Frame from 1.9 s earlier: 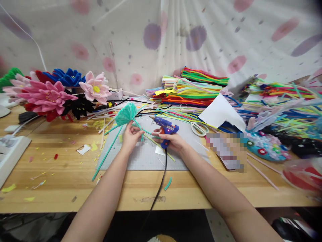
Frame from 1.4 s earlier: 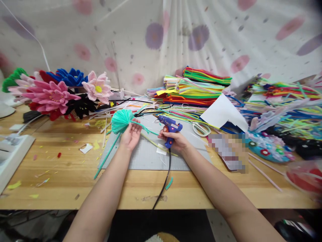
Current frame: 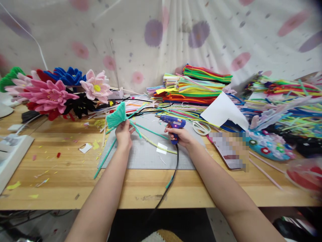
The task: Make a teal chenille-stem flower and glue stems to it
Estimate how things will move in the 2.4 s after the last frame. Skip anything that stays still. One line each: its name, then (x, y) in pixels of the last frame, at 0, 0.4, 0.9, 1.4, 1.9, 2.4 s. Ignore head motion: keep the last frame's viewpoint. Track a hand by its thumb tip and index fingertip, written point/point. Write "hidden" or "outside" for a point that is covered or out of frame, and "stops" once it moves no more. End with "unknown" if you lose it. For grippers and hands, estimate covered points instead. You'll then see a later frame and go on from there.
teal chenille-stem flower: (117, 117) (121, 113) (134, 112) (138, 112) (138, 112) (137, 117)
blue hot glue gun: (174, 124) (175, 125) (176, 123) (168, 104) (161, 103) (159, 110)
pale yellow chenille stem: (153, 144) (145, 161) (148, 165) (141, 169) (132, 162) (130, 165)
left hand: (129, 119)/(128, 121) (131, 120)/(129, 121) (142, 127)/(138, 123) (147, 129)/(143, 123) (140, 123)/(142, 123) (141, 125)/(140, 124)
right hand: (167, 130)/(167, 128) (167, 131)/(167, 129) (169, 128)/(169, 127) (162, 112)/(161, 109) (156, 111)/(155, 109) (155, 116)/(153, 114)

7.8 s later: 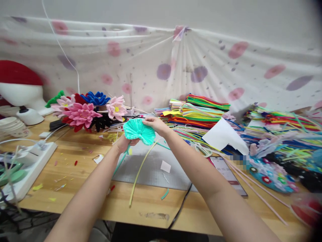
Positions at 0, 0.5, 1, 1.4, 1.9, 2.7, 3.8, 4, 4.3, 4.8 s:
teal chenille-stem flower: (139, 131) (139, 132) (137, 135) (129, 124) (134, 122) (131, 125) (133, 122) (135, 120) (145, 130) (149, 141)
left hand: (139, 134)/(134, 137) (137, 134)/(134, 137) (134, 138)/(133, 136) (130, 129)/(129, 133) (139, 127)/(139, 127) (138, 130)/(137, 131) (141, 127)/(140, 128) (141, 127)/(140, 128) (140, 136)/(139, 138) (143, 146)/(143, 149)
right hand: (141, 122)/(143, 124) (140, 122)/(140, 120) (147, 119)/(149, 121) (151, 129)/(155, 135) (143, 137)/(143, 140) (143, 146)/(143, 148) (146, 142)/(144, 147) (147, 143)/(145, 145) (156, 136)/(148, 140) (149, 141)/(148, 137)

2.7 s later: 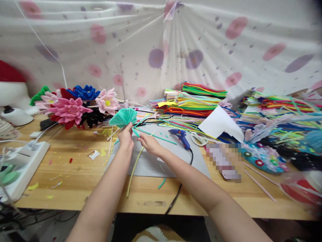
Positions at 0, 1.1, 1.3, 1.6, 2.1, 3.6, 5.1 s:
teal chenille-stem flower: (124, 118) (125, 116) (127, 113) (138, 123) (142, 134) (141, 123) (132, 122)
left hand: (132, 123)/(130, 124) (133, 120)/(133, 121) (133, 120)/(133, 121) (133, 130)/(132, 131) (137, 140)/(137, 142) (142, 130)/(142, 129) (141, 127)/(139, 129)
right hand: (138, 139)/(138, 142) (140, 135)/(138, 140) (141, 136)/(139, 138) (150, 128)/(142, 133) (143, 134)/(141, 130) (142, 117)/(142, 121) (141, 137)/(141, 140)

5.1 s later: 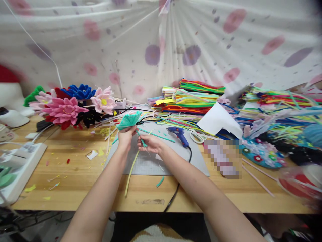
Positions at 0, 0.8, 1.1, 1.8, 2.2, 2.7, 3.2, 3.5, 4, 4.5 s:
teal chenille-stem flower: (129, 121) (124, 119) (128, 121) (128, 126) (132, 124) (139, 126) (137, 126) (139, 124) (143, 127) (144, 127)
blue hot glue gun: (179, 134) (179, 134) (179, 134) (177, 133) (173, 136) (163, 137) (166, 135) (172, 134) (166, 137) (165, 138)
left hand: (138, 126)/(136, 127) (132, 123)/(130, 124) (134, 125)/(132, 126) (138, 132)/(136, 130) (142, 132)/(139, 131) (145, 132)/(146, 131) (142, 130)/(141, 131) (141, 131)/(139, 132) (146, 133)/(145, 133) (146, 134)/(145, 134)
right hand: (139, 136)/(139, 139) (137, 137)/(140, 142) (143, 142)/(146, 146) (175, 137)/(178, 137) (169, 141)/(167, 138) (161, 143)/(161, 142) (164, 139)/(164, 139) (167, 136)/(168, 139) (162, 139)/(165, 144) (160, 139)/(165, 144)

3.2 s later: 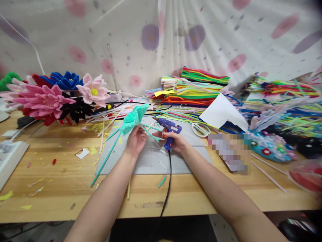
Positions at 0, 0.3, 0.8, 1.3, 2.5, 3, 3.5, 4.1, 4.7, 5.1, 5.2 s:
teal chenille-stem flower: (134, 119) (136, 117) (140, 121) (142, 121) (140, 120) (138, 120) (137, 119) stops
blue hot glue gun: (169, 128) (175, 126) (169, 130) (167, 130) (166, 131) (166, 133) (169, 133) (167, 134) (167, 135) stops
right hand: (165, 133)/(165, 133) (168, 130)/(169, 133) (162, 133)/(166, 139) (161, 133)/(166, 139) (161, 136)/(167, 141) (161, 138)/(168, 143) (166, 138)/(168, 143) (161, 138)/(167, 144) (163, 140)/(169, 145) stops

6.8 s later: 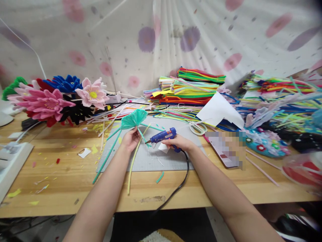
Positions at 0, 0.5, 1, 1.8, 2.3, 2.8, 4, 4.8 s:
teal chenille-stem flower: (134, 120) (133, 120) (133, 120) (123, 112) hidden hidden (121, 119) (120, 121)
blue hot glue gun: (165, 136) (166, 137) (166, 139) (180, 126) (182, 122) (178, 124) (181, 128) (181, 128)
long teal chenille stem: (153, 128) (153, 128) (153, 128) (153, 128) (153, 128) (153, 128) (145, 124) (142, 123)
left hand: (137, 128)/(136, 127) (137, 127)/(136, 127) (137, 127)/(136, 127) (129, 119)/(128, 119) unknown
right hand: (162, 142)/(168, 146) (163, 144)/(169, 147) (164, 146)/(170, 149) (177, 127)/(176, 133) (176, 124)/(178, 122) (173, 125)/(178, 128) (157, 125)/(156, 124) (150, 131)/(153, 129)

